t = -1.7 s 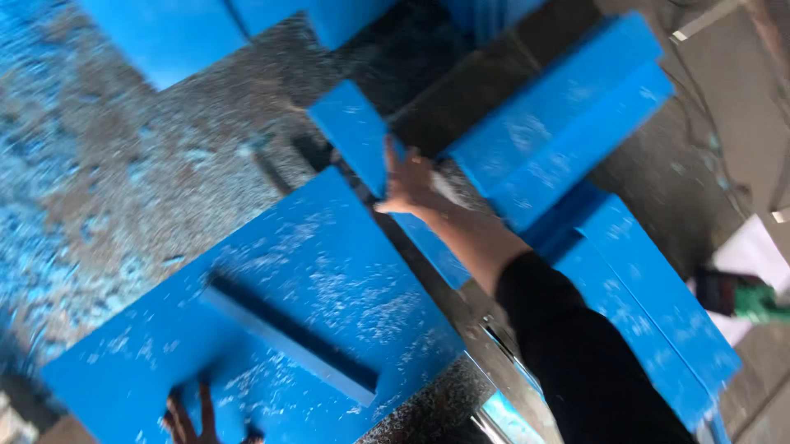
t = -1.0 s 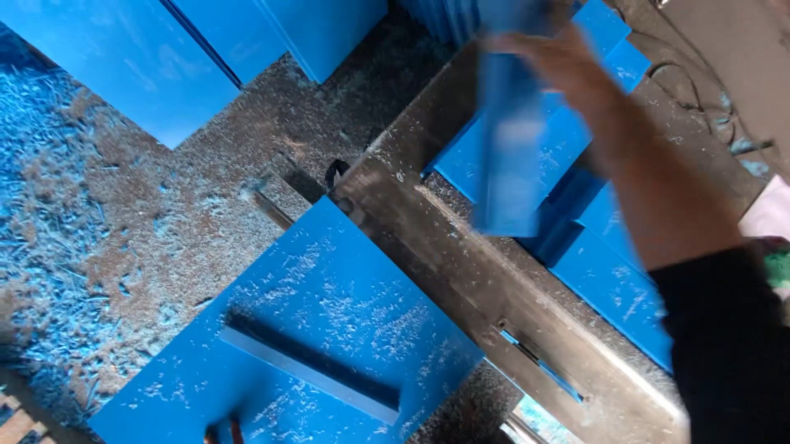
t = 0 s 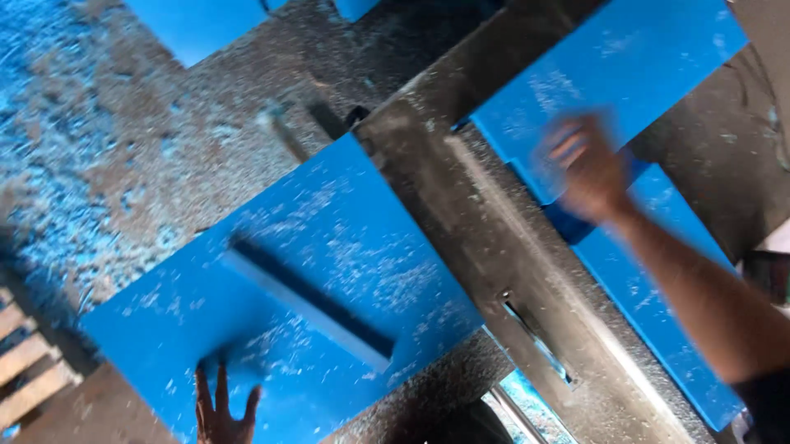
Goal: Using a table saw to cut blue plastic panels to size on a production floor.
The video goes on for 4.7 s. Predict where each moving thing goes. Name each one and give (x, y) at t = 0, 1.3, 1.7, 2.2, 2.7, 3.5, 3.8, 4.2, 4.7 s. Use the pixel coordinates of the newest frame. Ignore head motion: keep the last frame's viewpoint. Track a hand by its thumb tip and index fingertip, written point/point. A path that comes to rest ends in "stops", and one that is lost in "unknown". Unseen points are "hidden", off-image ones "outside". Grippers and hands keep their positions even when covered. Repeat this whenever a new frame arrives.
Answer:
large blue plastic panel: (284, 308) (317, 348) (350, 389) outside outside outside outside outside outside
left hand: (248, 389)/(209, 370) outside outside outside outside unknown
right hand: (573, 165)/(559, 130) (424, 341)/(462, 300) (472, 401)/(504, 367) outside outside (617, 436)/(626, 417) outside outside outside

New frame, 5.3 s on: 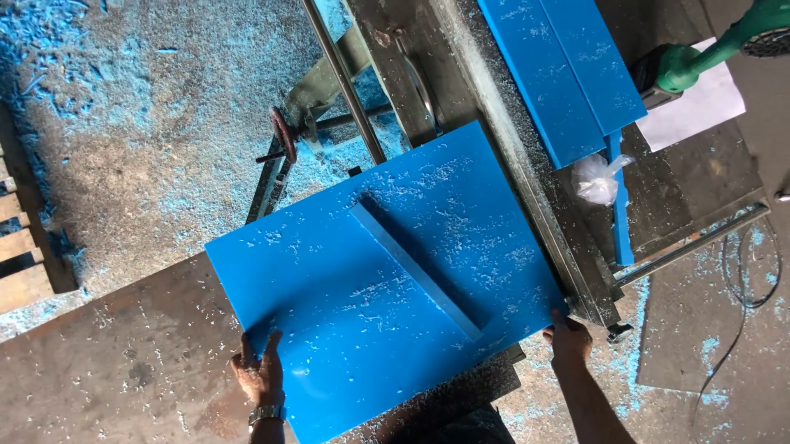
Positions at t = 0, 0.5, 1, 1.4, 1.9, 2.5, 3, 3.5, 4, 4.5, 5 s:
large blue plastic panel: (388, 277) (395, 276) (399, 263) (387, 261) (387, 263) (384, 257) (384, 249) (392, 249) (388, 247) (384, 243) (379, 233)
blue plastic push stick: (416, 271) (416, 271) (422, 263) (523, 364) outside outside outside (647, 420) (637, 408) (639, 415) (648, 414)
left hand: (279, 330)/(256, 331) (292, 322)/(262, 325) (323, 324)/(275, 307) (427, 368)/(397, 328) (418, 361)/(394, 330) (420, 357)/(394, 327) (418, 352)/(394, 320) (418, 348)/(395, 316) (415, 349)/(392, 316) (410, 344)/(386, 312) (406, 337)/(383, 304)
right hand: (556, 314)/(550, 323) (559, 321)/(553, 325) (450, 307)/(470, 290) (522, 367)/(526, 365) outside (629, 438)/outside (629, 437)/(642, 443) (614, 431)/(627, 432) (606, 426)/(620, 423) (604, 423)/(617, 425) (603, 417)/(616, 425)

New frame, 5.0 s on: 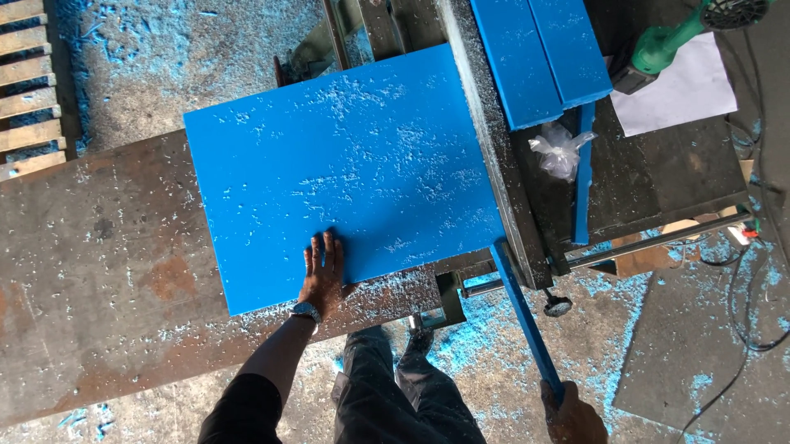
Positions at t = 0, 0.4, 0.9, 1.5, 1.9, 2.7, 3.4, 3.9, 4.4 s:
large blue plastic panel: (343, 176) (339, 157) (325, 126) (314, 89) (307, 64) outside outside outside outside
blue plastic push stick: (528, 321) (522, 301) (508, 269) (495, 231) (489, 206) (463, 149) (449, 122) (429, 41) outside
left hand: (359, 280)/(338, 242) (356, 262)/(333, 223) (343, 235)/(320, 193) (332, 202)/(308, 158) (329, 176)/(306, 137) (309, 123)/(282, 80) (295, 100)/(271, 50) (284, 66)/(253, 14) (269, 41)/(240, 1)
right hand: (546, 389)/(561, 402) (538, 368)/(554, 378) (525, 333)/(540, 347) (507, 293)/(526, 304) (499, 265)/(517, 275) (472, 204)/(487, 214) (455, 168)/(471, 180) (439, 79)/(455, 97) (304, 25)/(324, 33)

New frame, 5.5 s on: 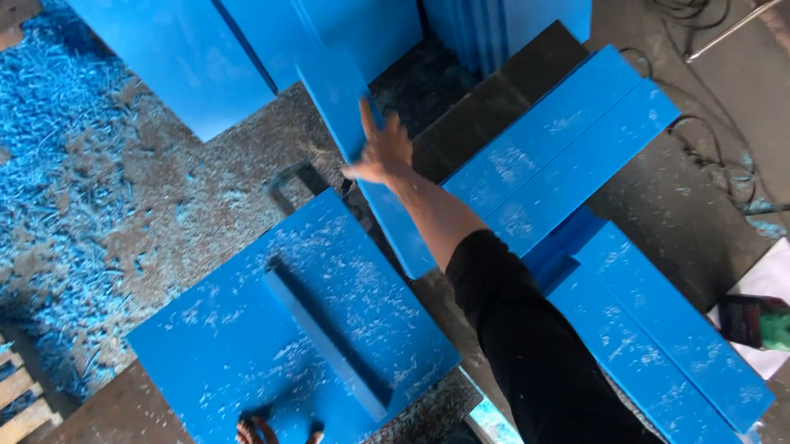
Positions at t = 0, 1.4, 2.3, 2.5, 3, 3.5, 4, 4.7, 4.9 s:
large blue plastic panel: (296, 335) (296, 335) (305, 377) (298, 423) outside outside outside outside outside
cut blue plastic strip: (364, 160) (552, 125) (533, 135) (533, 135) hidden hidden hidden hidden hidden
right hand: (346, 168)/(369, 99) (517, 70)/(556, 39) (399, 326)/(434, 294) (389, 368)/(422, 322) outside/(472, 419) outside outside outside outside

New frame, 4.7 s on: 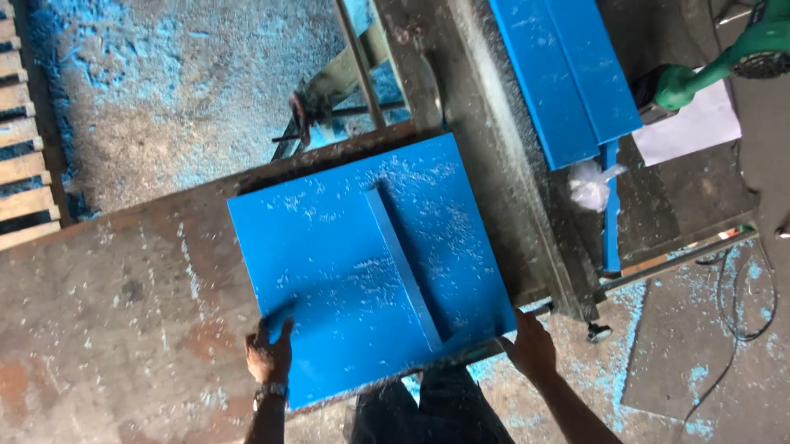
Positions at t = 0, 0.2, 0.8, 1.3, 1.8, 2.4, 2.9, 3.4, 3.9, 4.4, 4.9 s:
large blue plastic panel: (373, 269) (369, 259) (361, 253) (365, 249) (388, 244) (410, 238) (416, 235) (409, 208) (398, 212) (395, 208) (394, 206)
blue plastic push stick: (404, 268) (404, 268) (404, 268) (404, 268) (404, 268) (404, 268) (440, 229) (486, 270) (565, 367) (574, 359) (570, 360)
left hand: (289, 324)/(269, 320) (286, 312)/(269, 312) (274, 310)/(265, 310) (265, 276)/(257, 276) (281, 268)/(278, 265) (303, 255)/(298, 257) (320, 262)/(306, 255) (402, 326)/(375, 272) (404, 318)/(364, 279) (401, 324)/(373, 278) (398, 321)/(372, 275)
right hand: (498, 339)/(512, 312) (488, 260)/(501, 243) (539, 332)/(516, 306) (482, 202)/(491, 179) (514, 314)/(511, 327) (531, 307)/(525, 318) (455, 307)/(480, 281) (514, 338)/(518, 339) (595, 435)/outside (604, 429)/(616, 439) (597, 431)/(611, 438)

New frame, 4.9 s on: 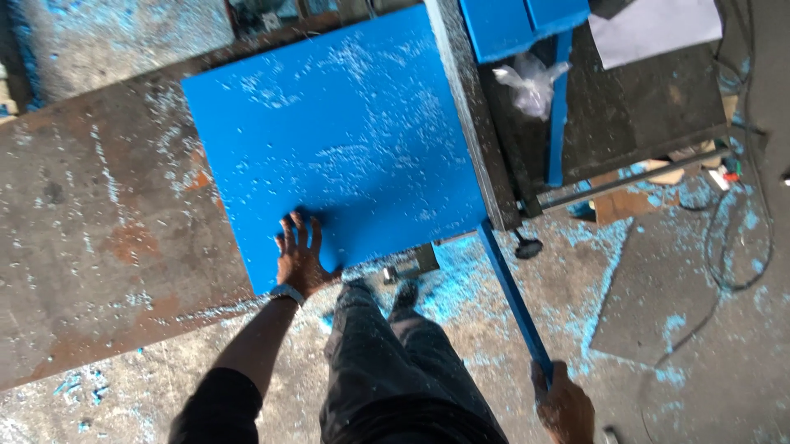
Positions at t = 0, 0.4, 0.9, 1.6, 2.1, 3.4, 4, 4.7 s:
large blue plastic panel: (337, 150) (340, 150) (337, 145) (337, 140) (336, 136) (315, 88) (302, 45) (283, 4)
blue plastic push stick: (516, 305) (509, 296) (503, 289) (501, 292) (499, 286) (468, 205) (427, 140) (401, 67)
left hand: (344, 266)/(315, 219) (341, 267)/(316, 216) (337, 261)/(313, 211) (337, 257)/(312, 207) (335, 252)/(311, 201) (323, 209)/(291, 158) (309, 174)/(275, 117) (291, 138)/(253, 77)
right hand: (536, 372)/(550, 379) (531, 363)/(547, 368) (530, 362)/(546, 361) (540, 345)/(533, 361) (525, 341)/(532, 354) (505, 301)/(521, 315) (484, 268)/(501, 275) (467, 222)/(486, 227)

